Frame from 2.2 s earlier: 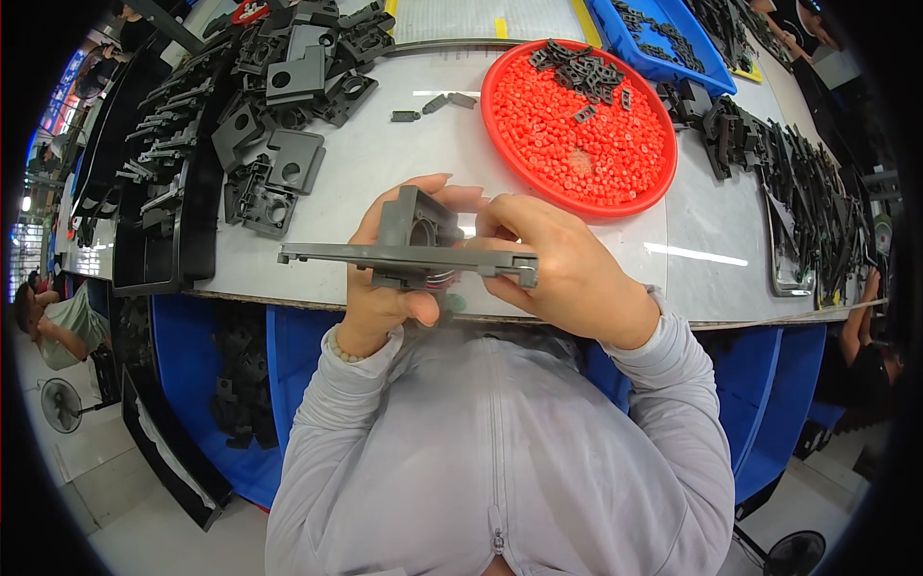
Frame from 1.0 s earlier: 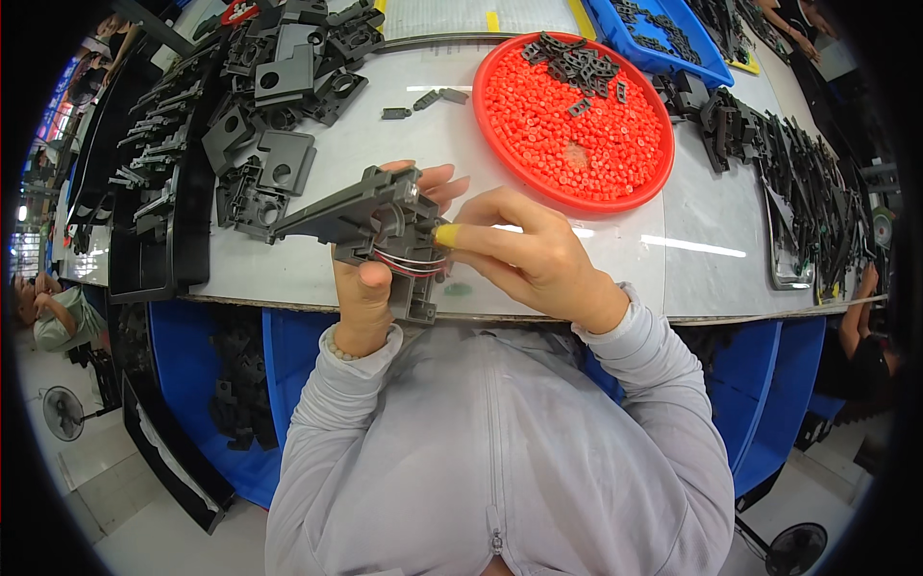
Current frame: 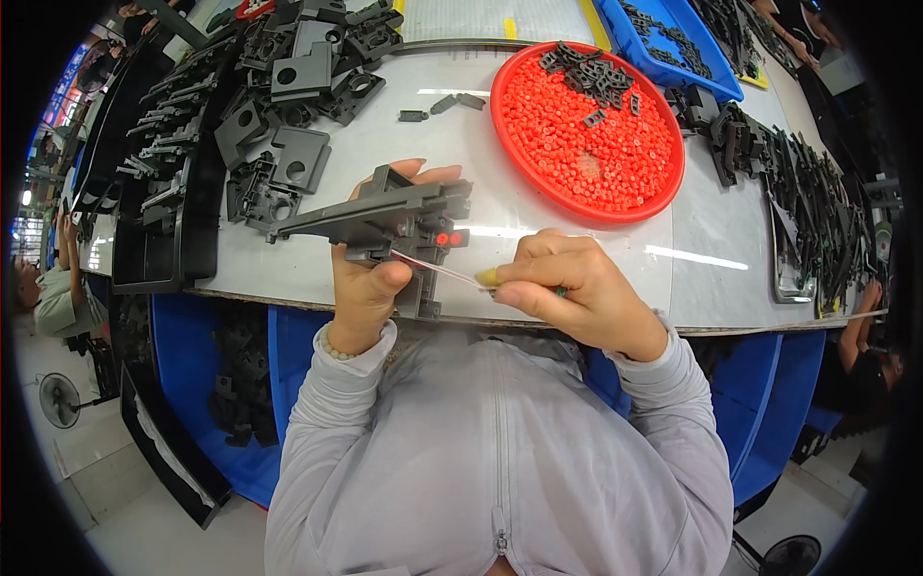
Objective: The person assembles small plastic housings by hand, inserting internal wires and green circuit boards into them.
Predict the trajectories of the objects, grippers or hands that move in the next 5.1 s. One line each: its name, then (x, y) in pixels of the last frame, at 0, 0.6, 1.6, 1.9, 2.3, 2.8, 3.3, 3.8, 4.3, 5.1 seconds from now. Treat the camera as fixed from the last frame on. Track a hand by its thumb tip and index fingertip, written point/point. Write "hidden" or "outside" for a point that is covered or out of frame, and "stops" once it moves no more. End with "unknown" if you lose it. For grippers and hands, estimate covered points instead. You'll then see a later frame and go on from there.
grey plastic housing with long arm and wired electronics: (397, 228) (402, 232) (411, 250) (415, 256) (428, 256) (413, 239) (409, 237) (409, 241) (427, 228) (435, 245)
left hand: (413, 271)/(411, 158) (420, 229)/(415, 159) (443, 267)/(423, 162) (442, 282)/(417, 170) (462, 286)/(435, 180) (431, 252)/(425, 162) (425, 255)/(419, 159) (434, 260)/(423, 161) (422, 272)/(453, 170) (403, 262)/(471, 204)
right hand: (502, 310)/(497, 285) (504, 270)/(522, 231) (483, 262)/(497, 235) (480, 258)/(493, 236) (477, 265)/(489, 235) (529, 227)/(521, 183) (525, 289)/(522, 239) (523, 229)/(520, 207) (478, 291)/(467, 267) (457, 242)/(450, 210)

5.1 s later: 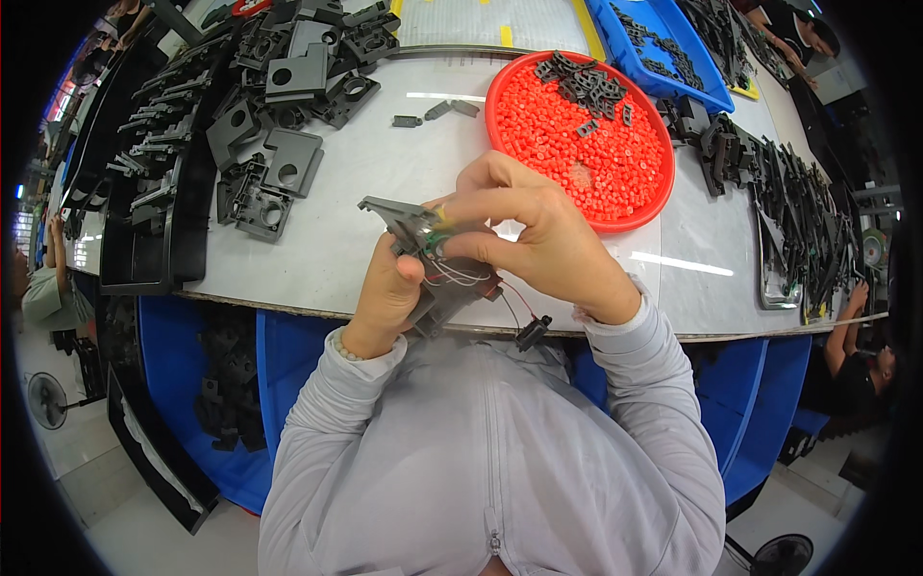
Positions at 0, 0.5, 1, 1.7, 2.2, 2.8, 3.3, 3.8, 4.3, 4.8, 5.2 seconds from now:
grey plastic housing with long arm and wired electronics: (430, 252) (436, 254) (413, 227) (399, 226) (406, 235) (420, 246) (420, 248) (428, 236) (428, 233) (447, 236) (438, 239)
grey plastic cover plate: hidden hidden hidden hidden hidden hidden hidden hidden (720, 170) (747, 171) (659, 244)
left hand: (400, 269)/(464, 212) (435, 229)/(460, 202) (427, 213)/(437, 178) (393, 198)/(396, 158) (406, 214)/(397, 165) (431, 226)/(422, 180) (422, 226)/(419, 191) (420, 214)/(420, 176) (413, 202)/(433, 175) (362, 210)/(455, 173) (334, 212)/(446, 179)
right hand: (452, 250)/(445, 218) (446, 228)/(448, 200) (451, 267)/(450, 254) (545, 254)/(551, 238) (496, 260)/(497, 262) (467, 271)/(466, 281) (463, 266)/(450, 254) (465, 268)/(447, 248) (705, 184)/(731, 175) (754, 181)/(750, 180) (684, 239)/(689, 236)

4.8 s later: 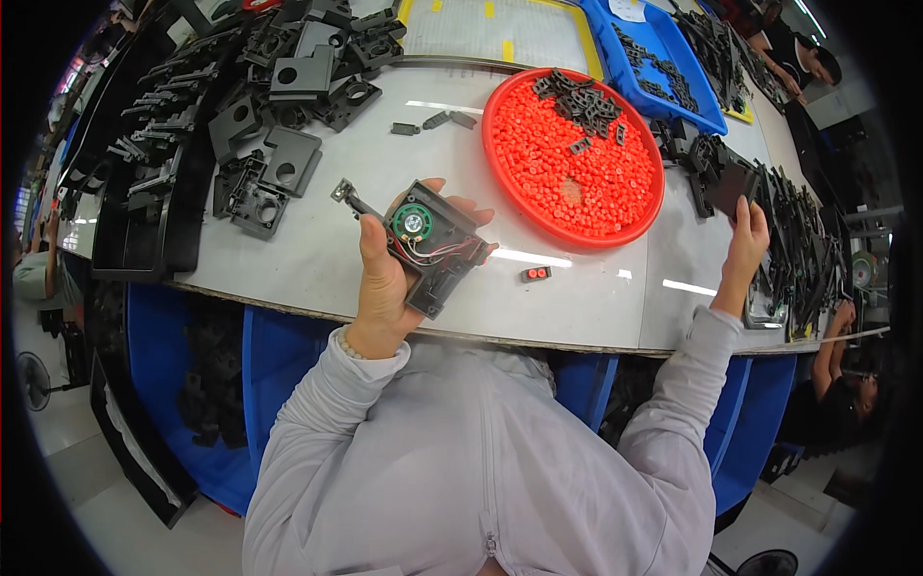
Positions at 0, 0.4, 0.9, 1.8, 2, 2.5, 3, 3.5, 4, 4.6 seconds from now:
grey plastic housing with long arm and wired electronics: (430, 243) (421, 246) (446, 257) (421, 251) (421, 253) (403, 243) (404, 251) (408, 248) (406, 247) (402, 243)
grey plastic cover plate: (733, 189) (641, 259) (649, 262) (463, 274) (461, 275) (448, 265) (425, 254) (426, 251) (426, 252) (420, 245)
left hand: (349, 213)/(440, 182) (322, 215)/(432, 188) (343, 233)/(457, 198) (344, 267)/(454, 199) (342, 270)/(456, 200) (363, 275)/(454, 202) (313, 248)/(418, 194) (303, 244)/(419, 196) (311, 235)/(423, 200) (373, 220)/(418, 184)
right hand: (739, 198)/(736, 197) (667, 254)/(672, 251) (651, 257)/(673, 231) (474, 304)/(464, 227) (475, 303)/(463, 229) (451, 322)/(462, 214) (443, 334)/(480, 223) (439, 332)/(474, 230) (437, 328)/(475, 225) (428, 323)/(464, 215)

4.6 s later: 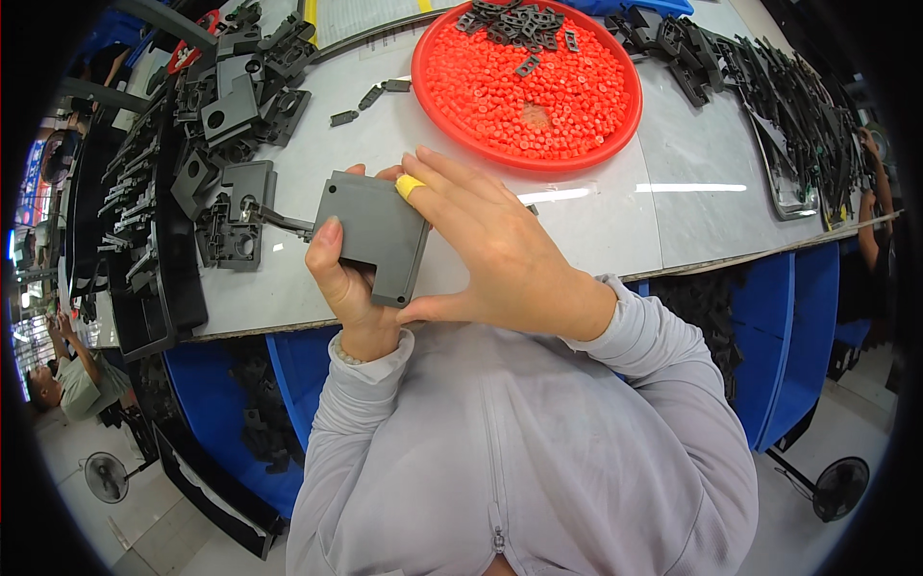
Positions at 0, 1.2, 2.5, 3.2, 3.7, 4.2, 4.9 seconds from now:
grey plastic housing with long arm and wired electronics: (361, 233) (329, 200) (100, 351) (114, 313) (132, 290) (129, 284) (135, 278)
grey plastic cover plate: (375, 230) (355, 204) (108, 329) hidden hidden hidden hidden
left hand: (322, 222)/(366, 167) (302, 197)/(355, 152) (106, 342)/(104, 344) (125, 291)/(121, 293) (148, 276)/(143, 272) (146, 275)/(144, 268) (158, 269)/(149, 251)
right hand: (415, 305)/(410, 183) (369, 275)/(394, 139) (122, 299)/(107, 290) (145, 250)/(148, 244) (155, 248)/(161, 235) (147, 267)/(146, 257) (156, 254)/(136, 238)

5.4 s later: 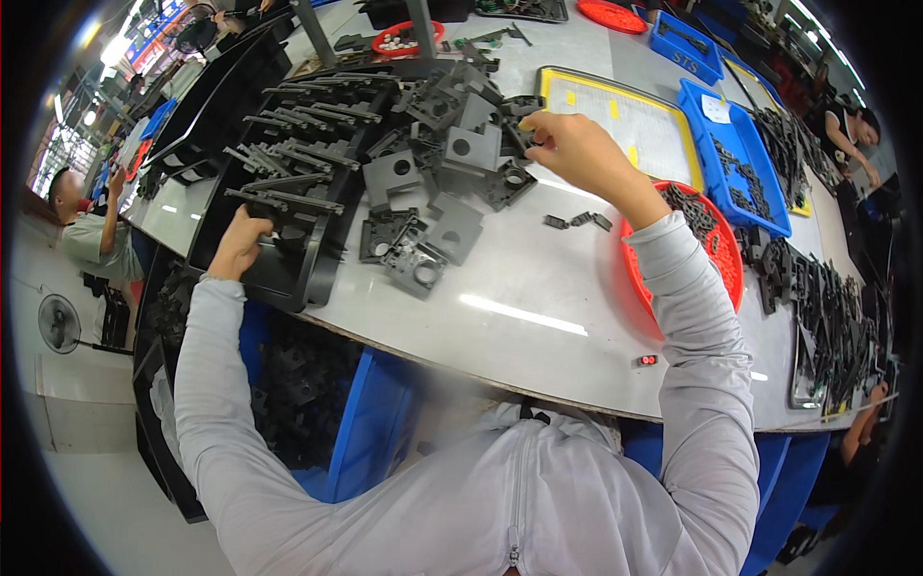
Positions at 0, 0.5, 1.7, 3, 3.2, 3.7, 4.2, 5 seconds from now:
grey plastic housing with long arm and wired electronics: (277, 215) (304, 216) (304, 216) hidden hidden hidden hidden hidden
empty metal tray with yellow tape: (620, 127) (620, 127) (613, 125) (816, 190) (839, 243) (824, 232) (860, 203) (838, 235)
left hand: (267, 229)/(263, 200) (430, 239)/(438, 182) (659, 574)/outside (547, 163)/(542, 112) (684, 199)/(675, 169) (756, 150)/(752, 158) (555, 373)/(576, 325) (484, 385)/(486, 357)
right hand: (533, 151)/(527, 128) (675, 240)/(672, 212) (685, 161)/(688, 159) (838, 240)/(837, 235) (845, 311)/(844, 299) (828, 287)/(817, 258) (851, 208)/(849, 199) (834, 209)/(832, 209)

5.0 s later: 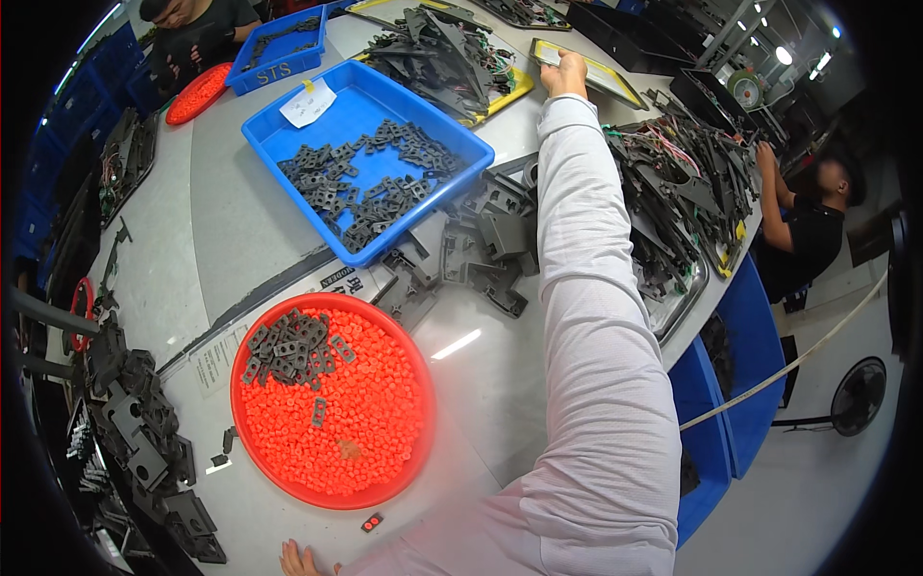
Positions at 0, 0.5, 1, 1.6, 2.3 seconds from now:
metal tray piled with long black wired parts: (656, 245) (656, 245) (656, 245) (650, 245) (657, 270)
left hand: (329, 557)/(308, 542) (323, 549)/(297, 539) (328, 554)/(309, 544) (353, 559)/(342, 555) (360, 551)/(356, 546)
right hand: (562, 50)/(562, 49) outside unknown

